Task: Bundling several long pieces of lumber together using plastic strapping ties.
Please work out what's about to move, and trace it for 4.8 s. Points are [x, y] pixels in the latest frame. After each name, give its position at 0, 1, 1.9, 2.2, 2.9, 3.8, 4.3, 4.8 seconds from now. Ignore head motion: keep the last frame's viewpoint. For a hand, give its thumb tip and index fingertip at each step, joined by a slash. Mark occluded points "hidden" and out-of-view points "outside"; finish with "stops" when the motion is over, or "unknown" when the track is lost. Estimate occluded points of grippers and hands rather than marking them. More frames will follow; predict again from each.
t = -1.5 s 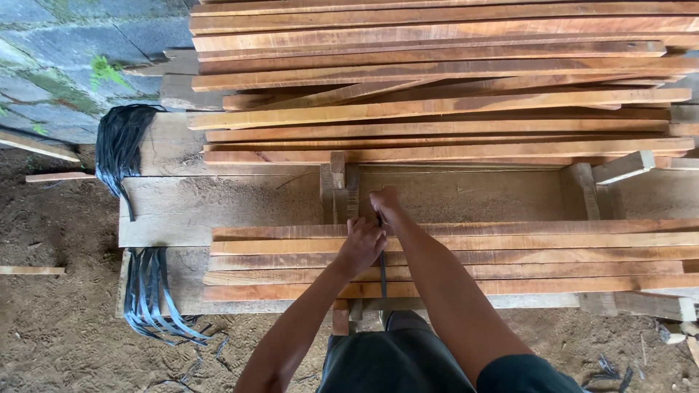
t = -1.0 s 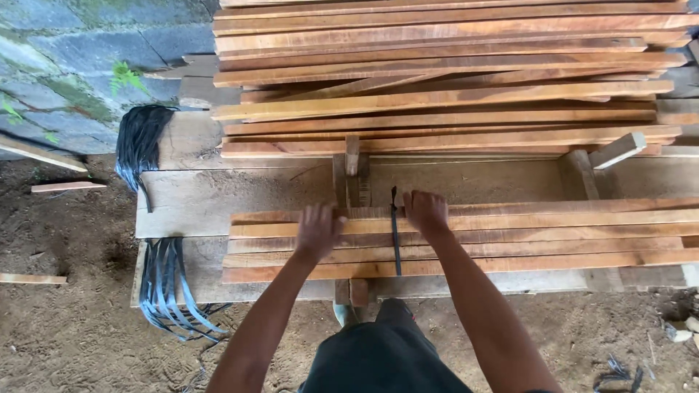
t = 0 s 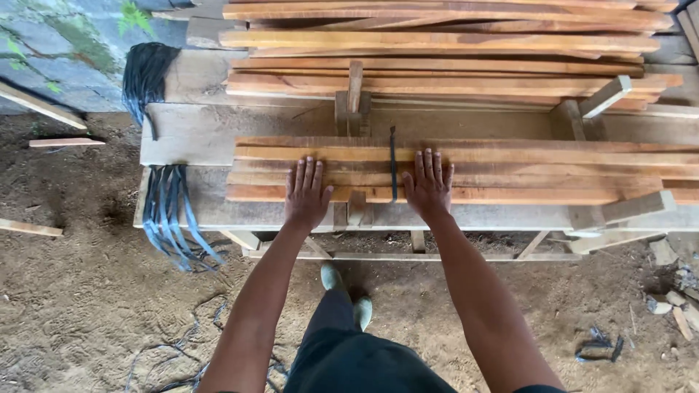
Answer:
black plastic strap: hidden hidden [196, 205] [295, 197] [427, 217] [542, 140] [630, 129] [580, 149]
left hand: [331, 188]/[319, 162] [217, 203]/[189, 199] [212, 217]/[222, 219] [345, 251]/[343, 252] [447, 219]/[459, 223] [575, 159]/[572, 158] [568, 166]/[560, 147] [543, 209]/[557, 165]
right hand: [405, 173]/[419, 154] [353, 171]/[371, 177] [325, 197]/[339, 183] [330, 221]/[332, 222] [491, 254]/[488, 244] [589, 161]/[596, 139] [643, 140]/[644, 135] [564, 133]/[561, 136]

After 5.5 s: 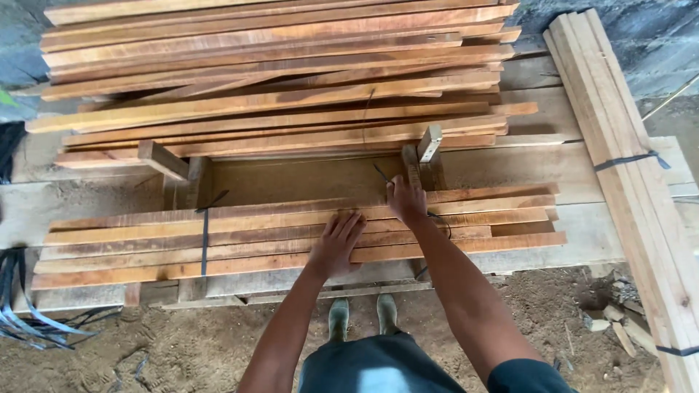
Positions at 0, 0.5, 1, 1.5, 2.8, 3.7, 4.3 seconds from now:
black plastic strap: [404, 194] [405, 186] [393, 188] [387, 193] [405, 257] [402, 219] [395, 226]
left hand: [359, 262]/[366, 223] [383, 283]/[391, 274] [396, 256]/[391, 254] [397, 250]/[393, 245] [380, 286]/[388, 280] [406, 232]/[400, 231] [395, 218]/[397, 217]
right hand: [388, 186]/[395, 186] [396, 184]/[392, 182] [390, 183]/[389, 183] [389, 193]/[388, 194] [428, 233]/[411, 232] [398, 200]/[397, 200] [398, 202]/[397, 205]

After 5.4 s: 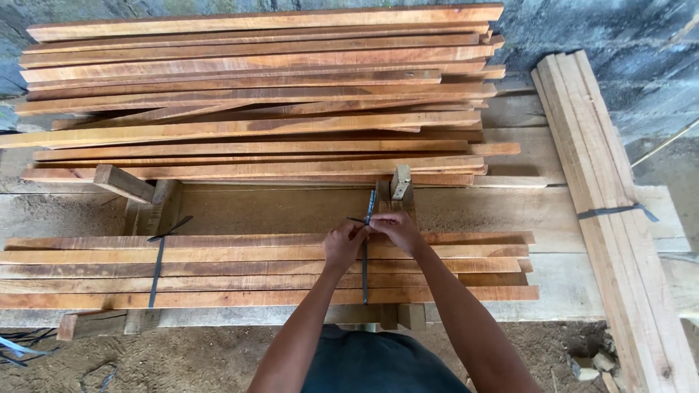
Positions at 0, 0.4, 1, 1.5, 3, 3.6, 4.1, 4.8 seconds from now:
left hand: [369, 226]/[363, 234] [374, 237]/[368, 238] [367, 227]/[364, 247] [371, 221]/[371, 233] [357, 225]/[350, 241] [367, 237]/[363, 238] [366, 219]/[362, 227] [369, 216]/[373, 223]
right hand: [371, 223]/[368, 217] [372, 219]/[373, 222] [376, 224]/[379, 215] [378, 223]/[377, 216] [357, 235]/[353, 223] [367, 242]/[369, 231] [374, 225]/[372, 220] [380, 210]/[379, 214]

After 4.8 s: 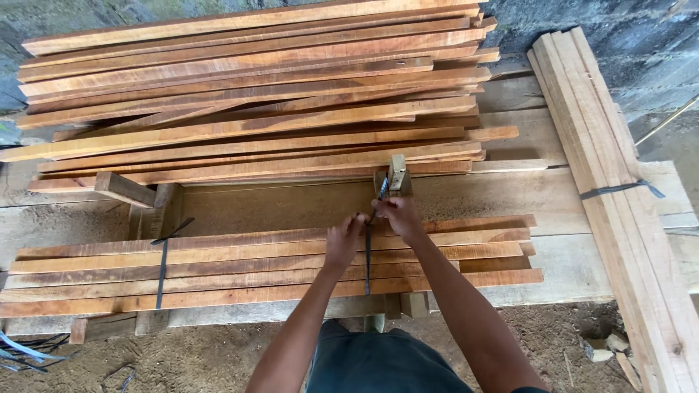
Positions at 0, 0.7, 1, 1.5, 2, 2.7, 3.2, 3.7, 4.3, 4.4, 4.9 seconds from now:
black plastic strap: [368, 242] [362, 251] [362, 256] [362, 259] [359, 259] [363, 263] stops
left hand: [363, 214]/[368, 220] [356, 230]/[363, 240] [358, 239]/[362, 248] [361, 232]/[363, 240] [342, 231]/[349, 246] [350, 231]/[357, 242] [344, 235]/[350, 250] [355, 232]/[360, 245] [346, 233]/[352, 249] [346, 234]/[353, 249] [353, 230]/[358, 243]
right hand: [375, 207]/[374, 211] [365, 178]/[371, 186] [362, 182]/[363, 195] [347, 199]/[352, 206] [350, 183]/[354, 198] [344, 208]/[348, 213] [345, 193]/[350, 206] [343, 203]/[347, 209] [343, 191]/[350, 203] [344, 191]/[350, 203] [339, 206]/[345, 213]

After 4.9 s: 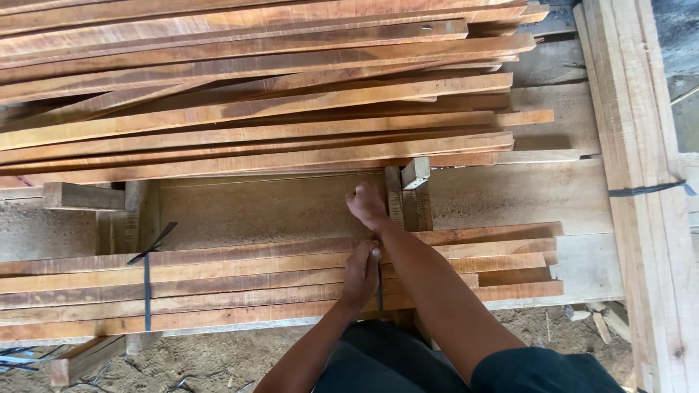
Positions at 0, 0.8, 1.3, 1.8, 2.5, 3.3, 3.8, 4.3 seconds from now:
left hand: [375, 246]/[379, 260] [367, 250]/[375, 262] [369, 247]/[375, 259] [366, 219]/[368, 225] [363, 210]/[366, 220] [369, 232]/[363, 237] [371, 220]/[370, 233] [378, 240]/[376, 231]
right hand: [349, 198]/[355, 205] [345, 196]/[354, 208] [350, 196]/[357, 204] [402, 221]/[402, 237] [376, 257]/[367, 243] [377, 257]/[372, 248] [392, 237]/[380, 246] [384, 225]/[376, 231]

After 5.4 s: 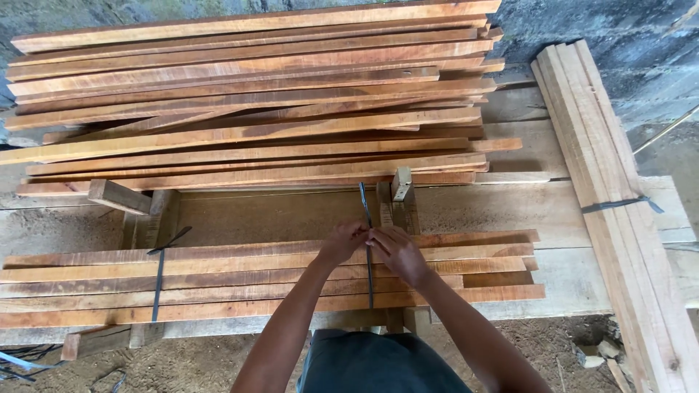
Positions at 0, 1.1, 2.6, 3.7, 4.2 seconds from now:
left hand: [369, 234]/[365, 234] [368, 236]/[351, 233] [367, 242]/[363, 232] [369, 241]/[365, 246] [369, 244]/[362, 251]
right hand: [373, 241]/[369, 232] [370, 234]/[366, 231] [379, 225]/[380, 227] [368, 221]/[367, 223] [370, 221]/[370, 224]

